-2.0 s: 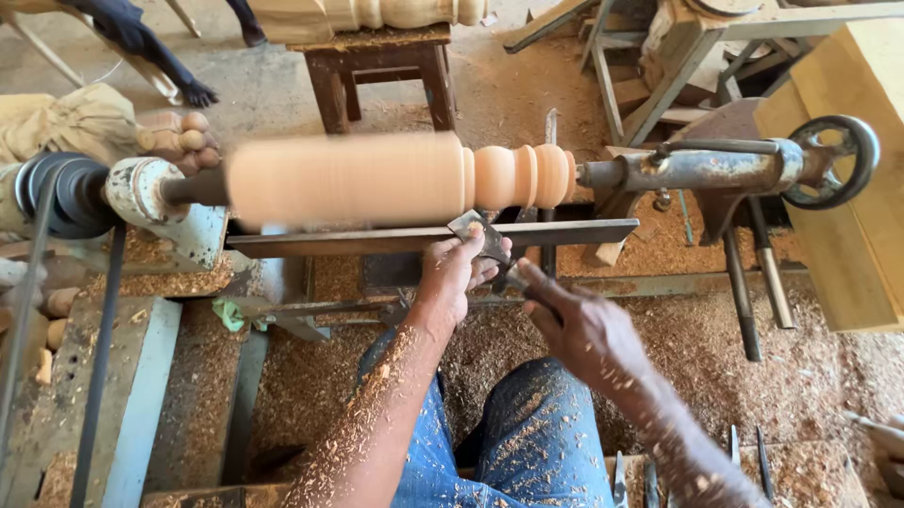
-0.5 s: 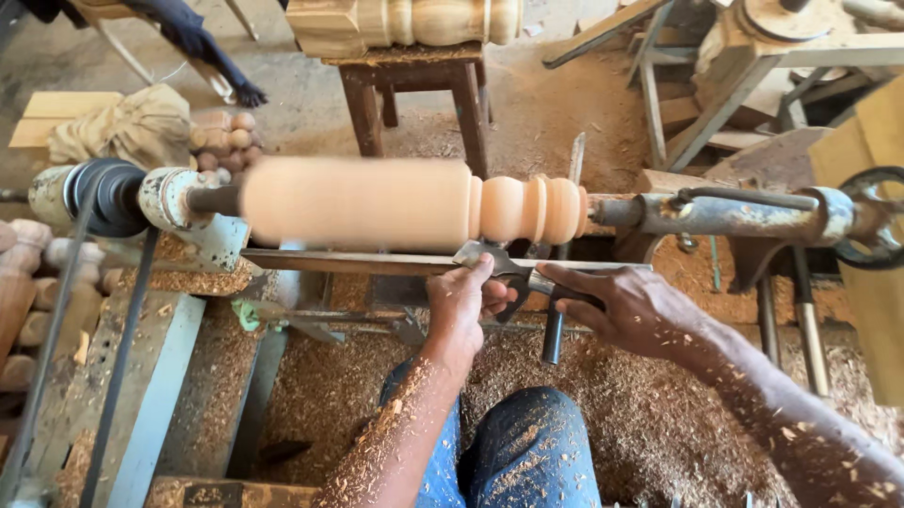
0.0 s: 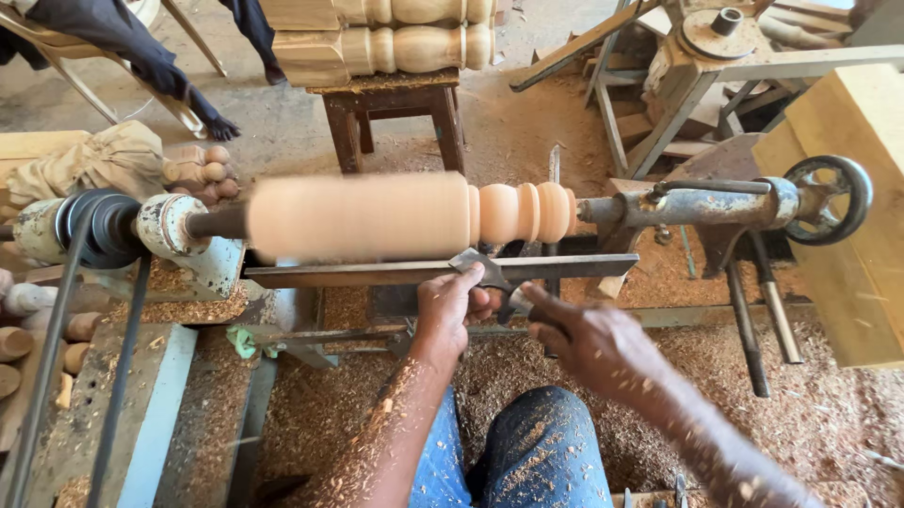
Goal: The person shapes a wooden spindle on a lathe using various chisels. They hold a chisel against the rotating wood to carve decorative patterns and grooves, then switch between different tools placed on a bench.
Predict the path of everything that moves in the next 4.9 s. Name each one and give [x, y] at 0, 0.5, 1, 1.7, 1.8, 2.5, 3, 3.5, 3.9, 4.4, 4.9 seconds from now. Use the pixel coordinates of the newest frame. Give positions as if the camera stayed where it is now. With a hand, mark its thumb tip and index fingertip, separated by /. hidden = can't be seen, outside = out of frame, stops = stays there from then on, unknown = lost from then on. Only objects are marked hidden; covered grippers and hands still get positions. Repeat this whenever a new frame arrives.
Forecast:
wide flat chisel with dark handle: [520, 298] [570, 306] [596, 279] [596, 277] [595, 278] [572, 296] [548, 315] [525, 313] [521, 306] [540, 316] [573, 311]
left hand: [476, 266]/[478, 284] [533, 260]/[528, 279] [543, 252]/[539, 279] [542, 255]/[545, 276] [542, 255]/[544, 278] [530, 256]/[531, 272] [530, 258]/[529, 275] [535, 259]/[547, 291] [540, 259]/[547, 288] [545, 260]/[555, 279] [555, 256]/[575, 278]
right hand: [540, 328]/[533, 293] [578, 329]/[583, 288] [608, 300]/[593, 257] [612, 294]/[599, 259] [611, 296]/[593, 257] [581, 312]/[584, 276] [556, 343]/[548, 324] [523, 323]/[503, 345] [514, 314]/[492, 335] [544, 325]/[527, 347] [591, 323]/[579, 349]

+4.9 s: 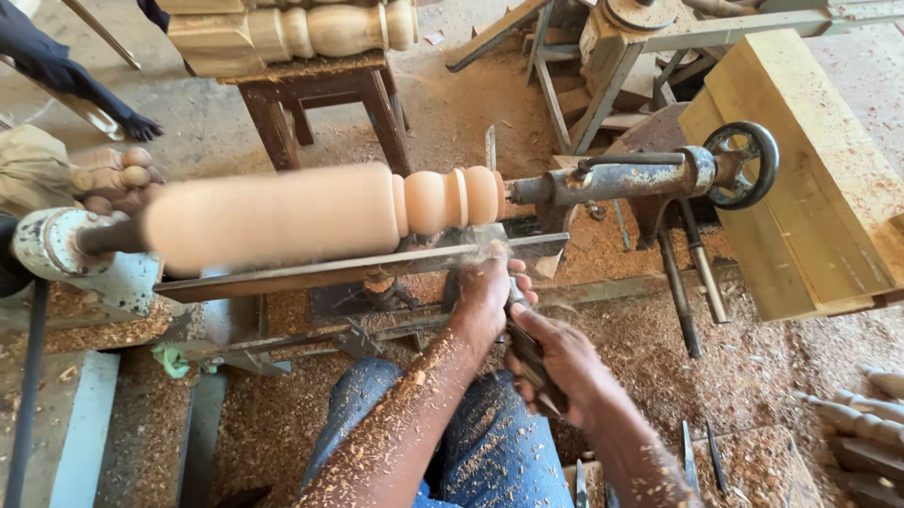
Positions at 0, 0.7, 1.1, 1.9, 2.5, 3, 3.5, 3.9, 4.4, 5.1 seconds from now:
wide flat chisel with dark handle: [514, 298] [555, 268] [560, 257] [556, 263] [532, 282] [533, 283] [552, 270] [559, 256] [536, 276] [535, 299]
left hand: [497, 242]/[518, 264] [503, 242]/[515, 253] [503, 239]/[516, 255] [500, 240]/[514, 259] [491, 242]/[495, 259] [493, 241]/[496, 262] [503, 238]/[509, 261] [501, 238]/[514, 260] [493, 240]/[491, 258] [500, 243]/[514, 259]
right hand: [528, 309]/[518, 336] [564, 286]/[564, 259] [574, 274]/[563, 240] [565, 279]/[563, 245] [546, 310]/[542, 272] [543, 316]/[548, 274] [573, 288]/[564, 261] [577, 276]/[561, 240] [550, 292]/[546, 258] [557, 329]/[549, 288]

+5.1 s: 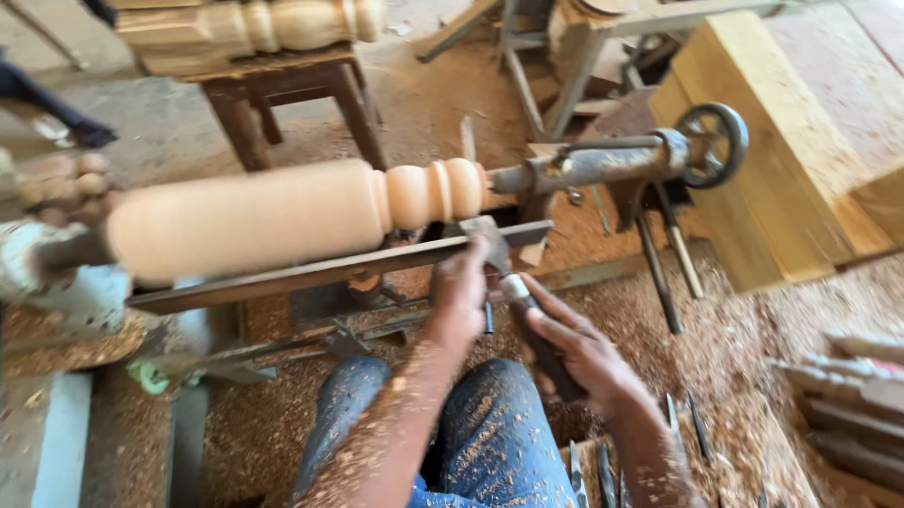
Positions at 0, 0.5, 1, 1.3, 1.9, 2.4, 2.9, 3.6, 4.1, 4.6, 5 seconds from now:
wide flat chisel with dark handle: [514, 289] [498, 285] [456, 292] [441, 292] [493, 286] [519, 276] [517, 271] [517, 273] [549, 257] [549, 227] [548, 220]
left hand: [476, 235]/[491, 250] [468, 235]/[498, 246] [462, 241]/[480, 259] [457, 240]/[473, 261] [479, 233]/[495, 249] [494, 230]/[513, 244] [494, 228]/[515, 244] [491, 225]/[511, 242] [494, 234]/[508, 253] [490, 224]/[508, 246] [493, 220]/[505, 239]
right hand: [538, 317]/[528, 277] [510, 308]/[508, 270] [448, 323]/[471, 286] [422, 319]/[458, 285] [502, 314]/[505, 272] [531, 302]/[526, 266] [529, 295]/[526, 260] [529, 298]/[527, 263] [563, 282]/[547, 245] [570, 246]/[544, 210] [566, 238]/[544, 205]

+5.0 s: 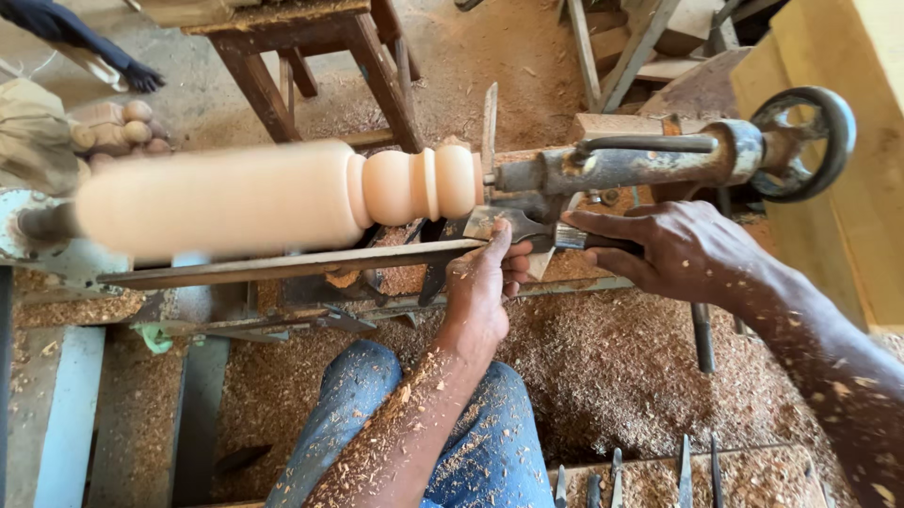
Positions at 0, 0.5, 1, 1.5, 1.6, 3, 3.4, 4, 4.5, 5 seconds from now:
wide flat chisel with dark handle: [569, 236] [724, 448] outside hidden hidden outside stops
long narrow flat steel chisel: hidden outside outside outside outside [539, 378] [535, 369] [468, 386] [464, 386] [479, 379]
left hand: [505, 225]/[520, 248] [549, 290]/[518, 299] [504, 282]/[492, 283] outside/[478, 476] [479, 505]/[474, 469] [506, 223]/[534, 247] [505, 220]/[544, 256] [452, 224]/[476, 249] [465, 223]/[488, 266] [463, 223]/[482, 241]
right hand: [589, 260]/[569, 214] [723, 493]/[744, 456] outside [657, 465]/[659, 488] [726, 494]/outside [546, 499]/[557, 425] [539, 498]/[549, 425] outside/[459, 447] outside/[442, 443] outside/[451, 441]

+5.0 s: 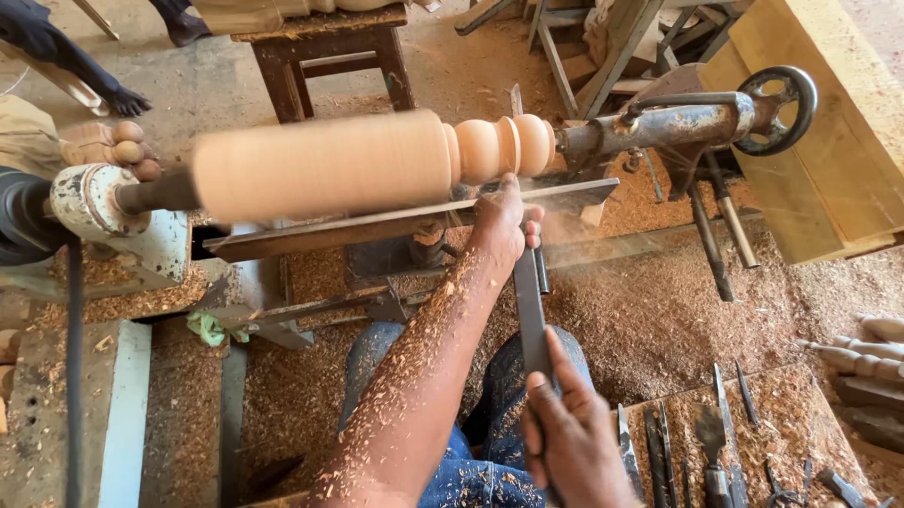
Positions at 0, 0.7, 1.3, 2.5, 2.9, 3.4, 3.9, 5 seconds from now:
long narrow flat steel chisel: [530, 310] [529, 315] [538, 313] [528, 317] [519, 318] [533, 309] [569, 305] [558, 296]
right hand: [533, 375]/[544, 331] [531, 375]/[539, 329] [544, 377]/[550, 328] [530, 376]/[541, 328] [513, 381]/[533, 333] [544, 378]/[549, 329] [597, 363]/[585, 317] [590, 367]/[579, 321]

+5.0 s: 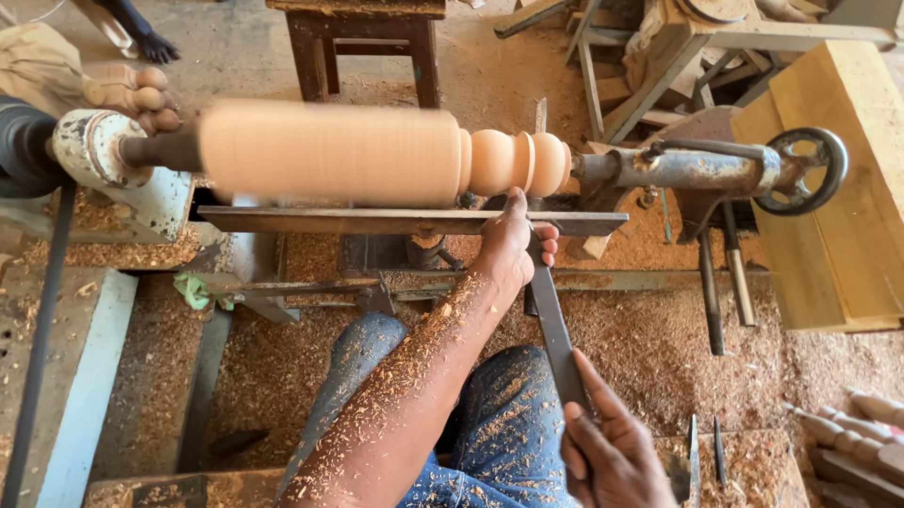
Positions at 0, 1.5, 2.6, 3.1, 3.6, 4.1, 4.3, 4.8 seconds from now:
long narrow flat steel chisel: [552, 325] [604, 355] [611, 300] [620, 273] [606, 303] [552, 312] [550, 307] [569, 280]
left hand: [514, 189]/[531, 201] [605, 301]/[591, 312] [543, 216]/[550, 238] [542, 211]/[551, 231] [546, 216]/[549, 237] [521, 223]/[522, 245] [503, 222]/[509, 246] [491, 210]/[499, 229]
right hand: [572, 406]/[569, 354] [630, 404]/[612, 384] [660, 380]/[654, 332] [690, 333]/[670, 300] [655, 388]/[653, 349] [571, 420]/[588, 372] [584, 406]/[593, 358] [619, 341]/[614, 299]

